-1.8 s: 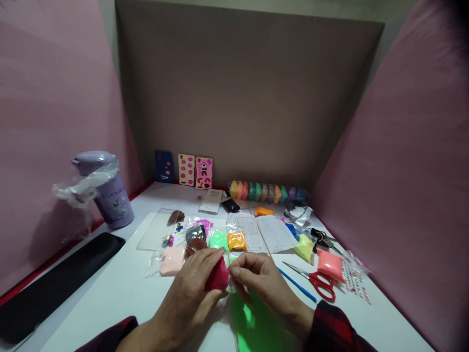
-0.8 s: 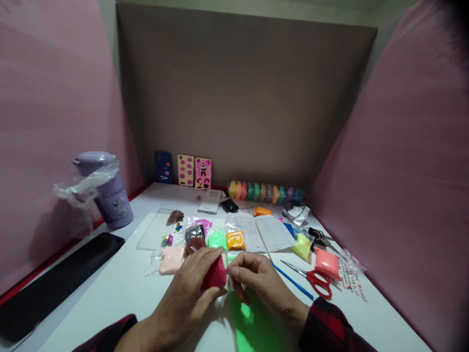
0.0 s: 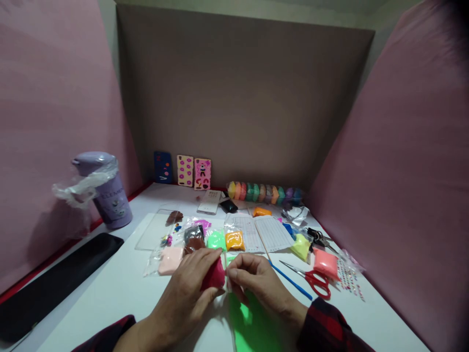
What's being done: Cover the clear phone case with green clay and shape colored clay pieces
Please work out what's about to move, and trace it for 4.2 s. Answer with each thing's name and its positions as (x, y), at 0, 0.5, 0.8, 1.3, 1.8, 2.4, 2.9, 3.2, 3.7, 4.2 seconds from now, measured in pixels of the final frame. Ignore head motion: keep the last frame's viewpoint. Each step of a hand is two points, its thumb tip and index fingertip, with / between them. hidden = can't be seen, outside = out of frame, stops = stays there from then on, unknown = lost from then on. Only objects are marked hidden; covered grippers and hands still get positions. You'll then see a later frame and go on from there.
plastic packet of dark pink clay: (214, 274) (214, 273) (214, 274) (215, 277) (216, 263) (226, 261) (222, 262) (216, 263) (209, 264) (209, 269)
left hand: (211, 283)/(224, 253) (211, 280)/(224, 253) (211, 281)/(224, 254) (211, 281)/(228, 258) (218, 285)/(226, 278) (217, 285)/(218, 295) (211, 277)/(210, 287) (220, 277)/(216, 286) (219, 281)/(219, 289) (219, 286)/(220, 297)
right hand: (227, 270)/(232, 279) (227, 271)/(232, 280) (226, 272)/(233, 281) (224, 271)/(230, 285) (228, 268)/(232, 283) (228, 287)/(225, 298) (239, 277)/(236, 287) (231, 282)/(227, 291) (232, 283)/(220, 281) (230, 286)/(220, 283)

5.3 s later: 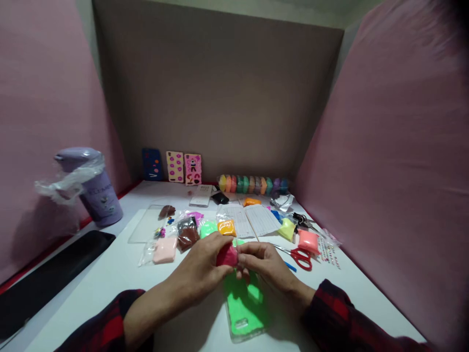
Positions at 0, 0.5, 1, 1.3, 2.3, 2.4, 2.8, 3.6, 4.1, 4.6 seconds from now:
left hand: (230, 266)/(239, 255) (234, 267)/(234, 245) (232, 264)/(231, 246) (231, 267)/(232, 245) (225, 262)/(230, 244) stops
right hand: (235, 258)/(228, 259) (234, 260)/(230, 263) (233, 266)/(232, 263) (231, 268)/(237, 260) (230, 268)/(234, 271) stops

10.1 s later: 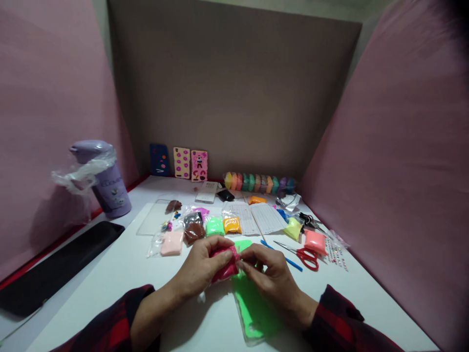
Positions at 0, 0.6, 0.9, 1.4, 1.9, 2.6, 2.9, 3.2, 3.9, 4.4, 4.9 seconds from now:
plastic packet of dark pink clay: (225, 264) (223, 269) (222, 271) (223, 272) (222, 254) (222, 254) (222, 255) (221, 254) (223, 259) (224, 267) (223, 271)
left hand: (236, 250)/(236, 247) (235, 252)/(232, 251) (235, 252)/(233, 252) (238, 253)/(235, 251) (236, 259)/(233, 242) (234, 259)/(238, 245) (231, 261)/(237, 246) (231, 261)/(236, 245) (236, 266)/(236, 248) (234, 261)/(235, 249) (234, 266)/(236, 253)
right hand: (240, 262)/(239, 264) (242, 268)/(229, 261) (238, 270)/(229, 268) (239, 272)/(235, 278) (244, 262)/(237, 255) (238, 265)/(236, 259) (240, 267)/(237, 266) (240, 263)/(239, 260) (240, 268)/(242, 273) (240, 272)/(230, 267) (239, 278)/(233, 278)

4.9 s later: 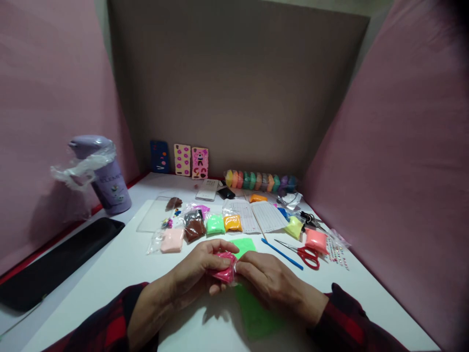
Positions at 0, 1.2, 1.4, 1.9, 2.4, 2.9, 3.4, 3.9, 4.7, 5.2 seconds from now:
plastic packet of dark pink clay: (224, 268) (224, 260) (222, 259) (221, 256) (221, 257) (222, 258) (220, 255) (221, 256) (226, 262) (223, 259)
small piece of dark pink clay: hidden (251, 260) (250, 261) (246, 261) (248, 263) (254, 261) (249, 251) (257, 261) (259, 263) (260, 264)
left hand: (235, 263)/(237, 251) (236, 255)/(236, 244) (235, 253)/(234, 242) (234, 250)/(232, 240) (233, 252)/(233, 241) (232, 256)/(236, 244) (234, 249)/(231, 240) (233, 253)/(232, 241) (237, 262)/(236, 247) (235, 253)/(232, 242)
right hand: (240, 275)/(234, 275) (242, 260)/(241, 264) (239, 259)/(241, 265) (239, 262)/(237, 261) (239, 262)/(239, 268) (238, 261)/(243, 268) (249, 237)/(256, 253) (236, 256)/(243, 264) (238, 257)/(246, 262) (237, 260)/(236, 257)

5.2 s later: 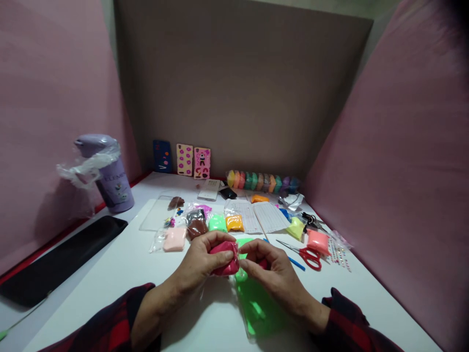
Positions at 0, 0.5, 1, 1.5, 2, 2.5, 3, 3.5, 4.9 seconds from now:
plastic packet of dark pink clay: (226, 258) (226, 259) (226, 261) (229, 265) (232, 268) (227, 263) (229, 265) (230, 267) (228, 269)
left hand: (238, 253)/(235, 242) (239, 254)/(236, 243) (237, 244)/(236, 245) (240, 253)/(237, 256) (242, 254)/(238, 256) (236, 247)/(234, 248) (239, 249)/(239, 251) (237, 247)/(240, 253) (237, 248)/(242, 254)
right hand: (239, 260)/(239, 257) (243, 256)/(239, 253) (245, 259)/(236, 252) (247, 259)/(241, 251) (256, 257)/(249, 255) (249, 258)/(243, 256) (247, 262)/(234, 247) (250, 261)/(237, 251) (251, 268)/(236, 261)

